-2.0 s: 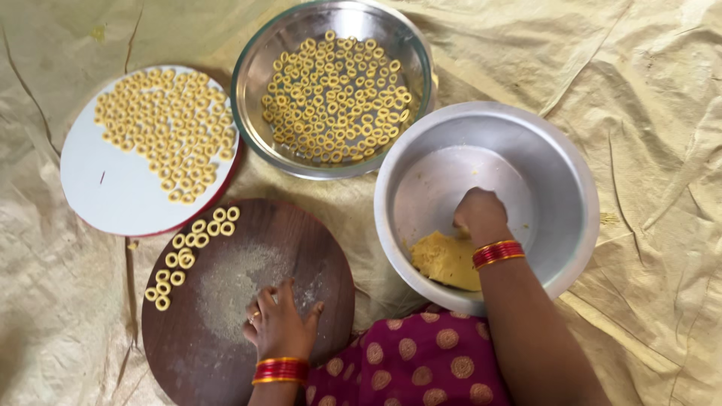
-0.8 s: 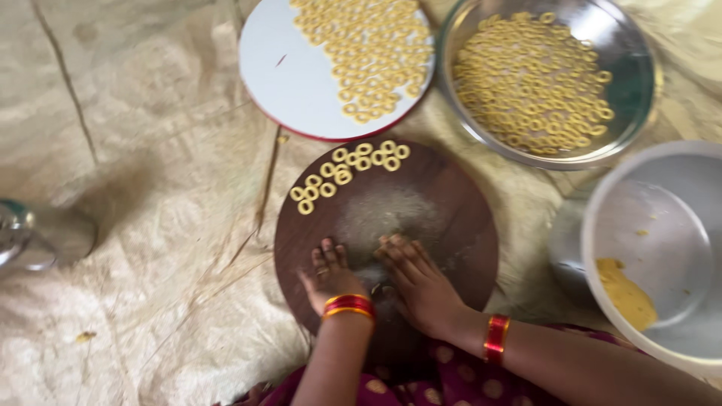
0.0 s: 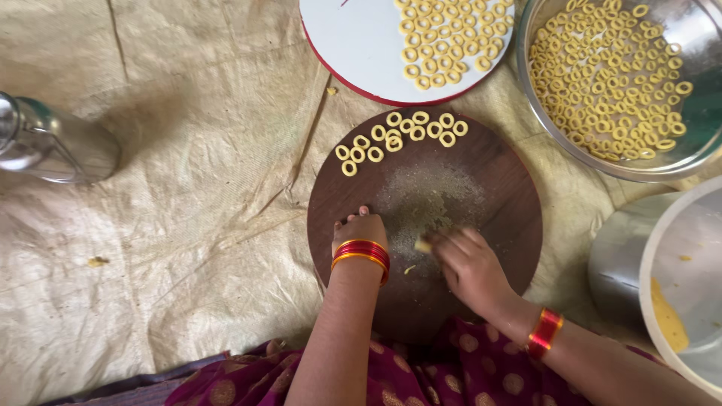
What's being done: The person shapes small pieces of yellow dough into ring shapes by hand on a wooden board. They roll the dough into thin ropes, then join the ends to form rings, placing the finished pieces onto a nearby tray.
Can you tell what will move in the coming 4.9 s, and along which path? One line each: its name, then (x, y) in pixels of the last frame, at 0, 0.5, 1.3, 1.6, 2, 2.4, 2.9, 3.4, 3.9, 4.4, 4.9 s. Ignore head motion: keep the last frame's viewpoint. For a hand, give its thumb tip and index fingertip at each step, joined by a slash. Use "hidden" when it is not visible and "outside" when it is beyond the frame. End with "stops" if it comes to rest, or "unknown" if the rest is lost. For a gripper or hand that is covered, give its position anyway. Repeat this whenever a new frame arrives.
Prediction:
yellow dough piece (rope): (425, 245) (411, 264) (436, 252) (431, 247) (425, 239) (418, 231) (427, 238) (435, 245) (436, 242) (411, 226) (417, 226)
short yellow dough lump: hidden hidden hidden hidden hidden hidden hidden hidden hidden (479, 229) (417, 154)
left hand: (371, 238)/(366, 218) (371, 238)/(362, 211) (366, 208)/(365, 223) (372, 233)/(364, 222) (369, 224)/(364, 219) (369, 216)/(363, 215) (369, 217)/(363, 220) (383, 230)/(383, 218) (434, 230)/(428, 235) (426, 226)/(421, 225) (416, 234)/(418, 201)
right hand: (437, 256)/(423, 247) (426, 274)/(411, 255) (438, 268)/(431, 249) (412, 161)/(433, 113) (425, 282)/(429, 233) (407, 225)/(426, 174) (395, 160)/(419, 110) (449, 260)/(445, 232) (443, 251)/(437, 228) (467, 215)/(460, 219) (427, 164)/(406, 148)

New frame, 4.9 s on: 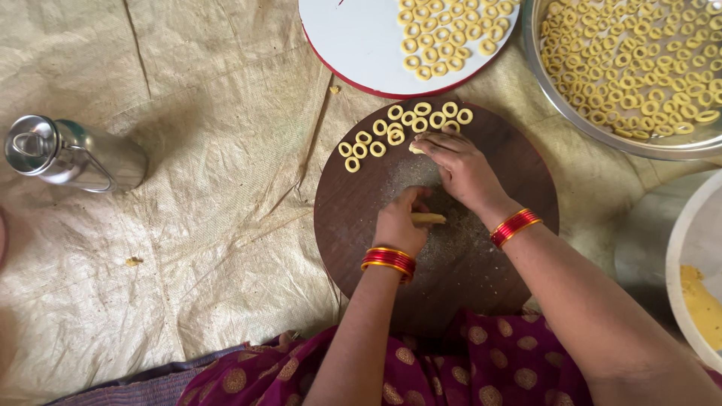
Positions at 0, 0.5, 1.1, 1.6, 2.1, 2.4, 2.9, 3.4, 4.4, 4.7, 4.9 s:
yellow dough piece (rope): (426, 218) (417, 230) hidden hidden hidden (429, 255) (409, 225) (435, 265) (465, 254) (477, 242) (477, 242)
short yellow dough lump: (419, 147) (434, 147) stops
left hand: (426, 226)/(427, 193) (376, 215)/(379, 183) (358, 199)/(357, 187) stops
right hand: (435, 155)/(412, 140) (411, 212)/(412, 169) (381, 167)/(395, 124) (381, 175)/(390, 134) (389, 223)/(391, 180) (400, 276)/(407, 220) (387, 210)/(388, 159) (441, 249)/(440, 202) (475, 261)/(475, 248) (489, 243)/(481, 223) (436, 287)/(422, 237)

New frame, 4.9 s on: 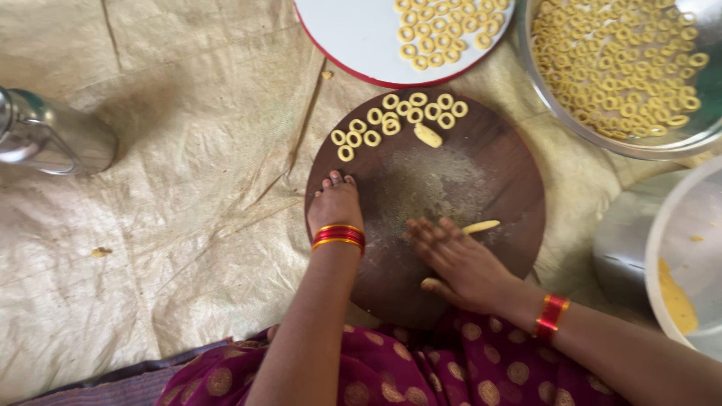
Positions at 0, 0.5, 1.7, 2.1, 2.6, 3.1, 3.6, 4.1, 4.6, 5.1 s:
yellow dough piece (rope): (465, 231) (444, 220) (443, 211) (431, 201) (433, 225) (438, 228) (408, 189) (410, 216) (439, 250) (425, 226)
left hand: (343, 191)/(346, 175) (342, 191)/(345, 178) (348, 216)/(346, 172) (341, 185)/(343, 187) (330, 197)/(331, 176) (347, 224)/(321, 163) (378, 266)/(322, 167) (374, 266)/(321, 166) stops
right hand: (423, 276)/(411, 226) (389, 245)/(392, 194) (373, 223)/(375, 174) (357, 182)/(362, 139) (360, 241)/(356, 197) (380, 245)/(379, 201) (377, 167)/(379, 117) (404, 197)/(385, 167) (450, 270)/(436, 226) (430, 221)/(431, 170)

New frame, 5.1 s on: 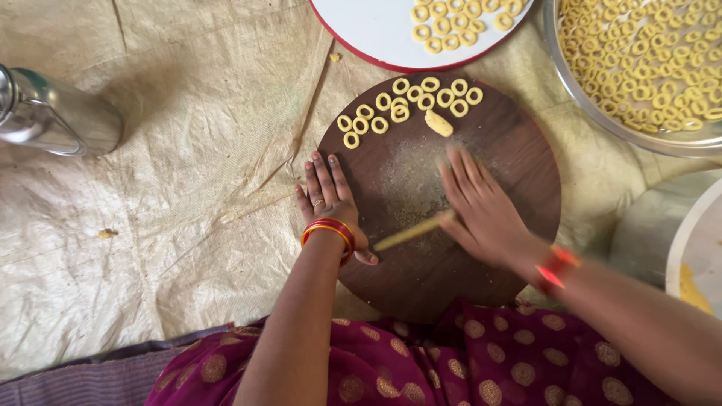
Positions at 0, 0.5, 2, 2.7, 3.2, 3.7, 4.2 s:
yellow dough piece (rope): (434, 222) (430, 181) (438, 182) (440, 187) (443, 192) (458, 232) (446, 203)
left hand: (377, 264)/(327, 156) (378, 261)/(328, 154) (380, 260)/(329, 154) (386, 259)/(332, 152) (374, 173)/(343, 154) (372, 201)/(349, 172) (312, 193)/(316, 158)
right hand: (440, 217)/(443, 163) (422, 152)/(432, 98) (367, 158)/(373, 108) (371, 174)/(371, 128) (378, 197)/(376, 150) (415, 282)/(419, 224) (360, 225)/(360, 179)

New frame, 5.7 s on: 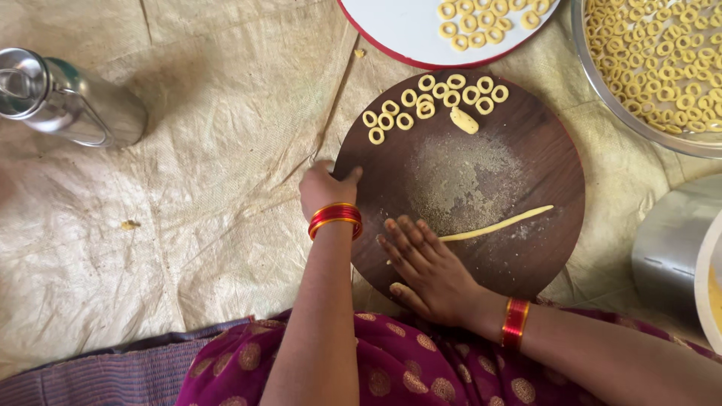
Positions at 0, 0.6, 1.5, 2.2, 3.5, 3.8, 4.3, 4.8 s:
yellow dough piece (rope): (468, 236) (474, 228) (473, 241) (473, 233) (476, 233) (472, 220) (479, 242) (470, 217)
left hand: (359, 171)/(324, 162) (362, 170)/(337, 175) (341, 147)/(340, 185) stops
right hand: (392, 287)/(385, 236) (384, 264)/(386, 211) (430, 267)/(425, 217) (469, 252)/(473, 196) (512, 226)/(513, 171) (509, 165)/(523, 118) (526, 225)/(522, 180) (519, 187)/(527, 138)

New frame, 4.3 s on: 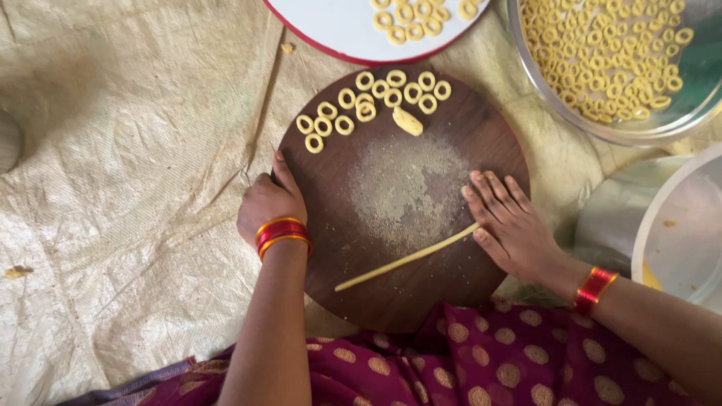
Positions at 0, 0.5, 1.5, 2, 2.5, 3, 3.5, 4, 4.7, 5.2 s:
yellow dough piece (rope): (429, 250) (419, 226) (436, 249) (432, 230) (424, 212) (431, 244) (430, 231) (433, 203) (427, 194) (441, 249)
left hand: (279, 153)/(280, 193) (279, 154)/(280, 193) (282, 154)/(284, 193) (282, 155)/(283, 192) (285, 154)/(287, 191) (284, 153)/(289, 189) (283, 151)/(290, 189) (304, 151)/(281, 186) (305, 153)/(270, 182) (309, 154)/(279, 189)
right hand: (473, 231)/(466, 185) (464, 194)/(469, 143) (439, 259)/(426, 214) (428, 230)/(430, 173) (369, 198)/(371, 145) (393, 266)/(384, 218) (384, 253)/(377, 199) (338, 188)/(339, 137) (319, 175)/(323, 120) (333, 305)/(329, 246)

